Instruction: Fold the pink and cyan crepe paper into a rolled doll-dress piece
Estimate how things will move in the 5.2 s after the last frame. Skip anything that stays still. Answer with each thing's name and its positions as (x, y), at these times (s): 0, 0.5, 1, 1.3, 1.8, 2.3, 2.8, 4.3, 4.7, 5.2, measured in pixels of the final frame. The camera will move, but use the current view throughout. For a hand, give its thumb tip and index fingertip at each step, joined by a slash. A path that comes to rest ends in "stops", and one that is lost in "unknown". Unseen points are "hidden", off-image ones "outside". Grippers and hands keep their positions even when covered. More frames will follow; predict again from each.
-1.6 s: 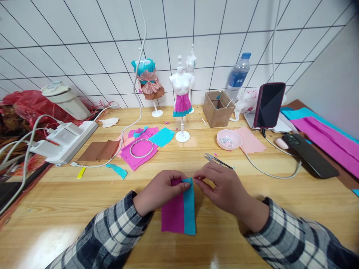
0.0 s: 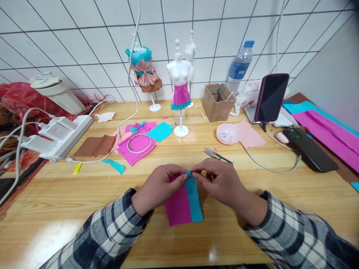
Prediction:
pink and cyan crepe paper piece: (184, 201) (184, 203) (186, 202) (187, 201) (190, 200) (191, 200) (195, 192) (186, 173) stops
left hand: (189, 176)/(189, 183) (189, 179)/(189, 185) (189, 177)/(190, 185) (189, 176)/(191, 184) (190, 177)/(192, 183) (191, 177)/(194, 183) (189, 174)/(194, 172) (172, 166)/(174, 167) (168, 155)/(171, 159) (169, 160)/(172, 163)
right hand: (195, 173)/(192, 173) (195, 177)/(193, 179) (196, 176)/(195, 177) (194, 174)/(195, 176) (193, 172)/(196, 174) (194, 172)/(198, 174) (205, 157)/(198, 152) (208, 152)/(208, 154) (212, 147)/(213, 148) (208, 155)/(209, 156)

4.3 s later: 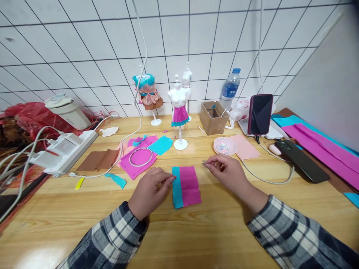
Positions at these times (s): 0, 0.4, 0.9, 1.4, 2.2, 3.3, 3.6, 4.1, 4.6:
pink and cyan crepe paper piece: (186, 186) (185, 186) (185, 186) (185, 186) (185, 186) (185, 190) (187, 190) (190, 194) (191, 194)
left hand: (173, 179)/(175, 180) (169, 168)/(171, 172) (170, 173)/(173, 176) (170, 173)/(172, 176) (171, 174)/(174, 177) (177, 171)/(178, 171) (179, 172)/(179, 172) (180, 174)/(180, 175) (177, 175)/(183, 178)
right hand: (206, 165)/(207, 166) (210, 159)/(212, 160) (207, 168)/(208, 169) (210, 168)/(208, 168) (209, 164)/(211, 166) (191, 168)/(191, 168) (190, 172)/(188, 173) (194, 172)/(192, 174) (195, 173)/(193, 175)

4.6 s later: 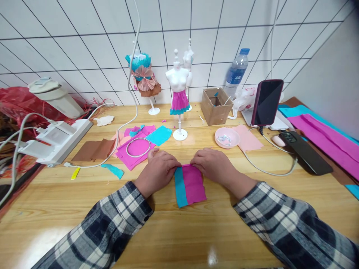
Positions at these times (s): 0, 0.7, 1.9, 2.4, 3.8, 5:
pink and cyan crepe paper piece: (190, 185) (191, 186) (183, 191) stops
left hand: (175, 166)/(182, 169) (176, 173)/(180, 172) (182, 169)/(182, 163) (187, 167)/(187, 168) stops
right hand: (194, 164)/(192, 166) (195, 173)/(188, 166) (219, 155)/(215, 155) (211, 158)/(208, 159) (206, 157)/(208, 160) (196, 165)/(190, 165)

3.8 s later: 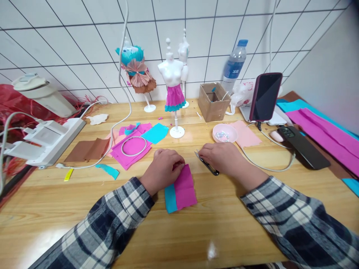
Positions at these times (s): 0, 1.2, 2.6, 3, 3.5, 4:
pink and cyan crepe paper piece: (181, 189) (181, 188) (181, 189) (181, 188) (175, 188) (173, 186)
right hand: (203, 154)/(205, 157) (193, 163)/(187, 163) (201, 170)/(187, 167) (199, 163)/(189, 160) (190, 166)/(190, 167) (191, 166)/(186, 164)

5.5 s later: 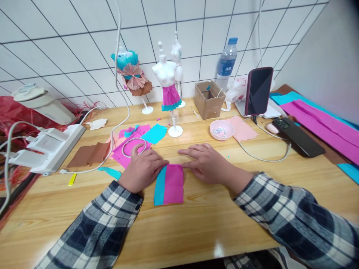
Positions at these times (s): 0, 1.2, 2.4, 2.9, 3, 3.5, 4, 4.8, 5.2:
pink and cyan crepe paper piece: (169, 185) (169, 187) (177, 183) (173, 155) (172, 155) (175, 155) stops
left hand: (165, 164)/(169, 164) (164, 169)/(165, 169) (171, 165)/(170, 162) (170, 166)/(172, 165) (171, 166)/(173, 167) (174, 167)/(174, 169) (177, 170)/(176, 167) (177, 165)/(177, 167) (171, 163)/(172, 164)
right hand: (190, 169)/(181, 168) (183, 162)/(185, 164) (181, 161)/(180, 163) (182, 168)/(183, 162) (182, 169)/(184, 165) (182, 167)/(183, 165) (185, 167)/(184, 168) (184, 165)/(188, 168) (187, 162)/(189, 163)

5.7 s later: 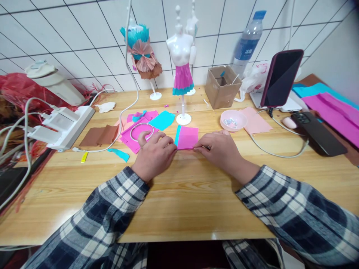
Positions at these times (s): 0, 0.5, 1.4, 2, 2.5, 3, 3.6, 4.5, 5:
black thread snips: hidden hidden hidden (218, 155) (218, 155) (218, 155) (218, 155) (217, 146) (222, 137)
left hand: (175, 148)/(175, 151) (172, 152)/(174, 157) (175, 154)/(174, 156) (176, 155)/(172, 155) (176, 154)/(173, 148) (176, 154)/(174, 147) (191, 179)/(186, 153) (182, 167)/(184, 154) (184, 157)/(184, 153)
right hand: (196, 148)/(197, 149) (194, 158)/(192, 150) (194, 154)/(195, 156) (195, 154)/(195, 155) (193, 152)/(193, 151) (185, 167)/(178, 154) (197, 169)/(188, 153) (221, 151)/(215, 142) (191, 152)/(190, 149)

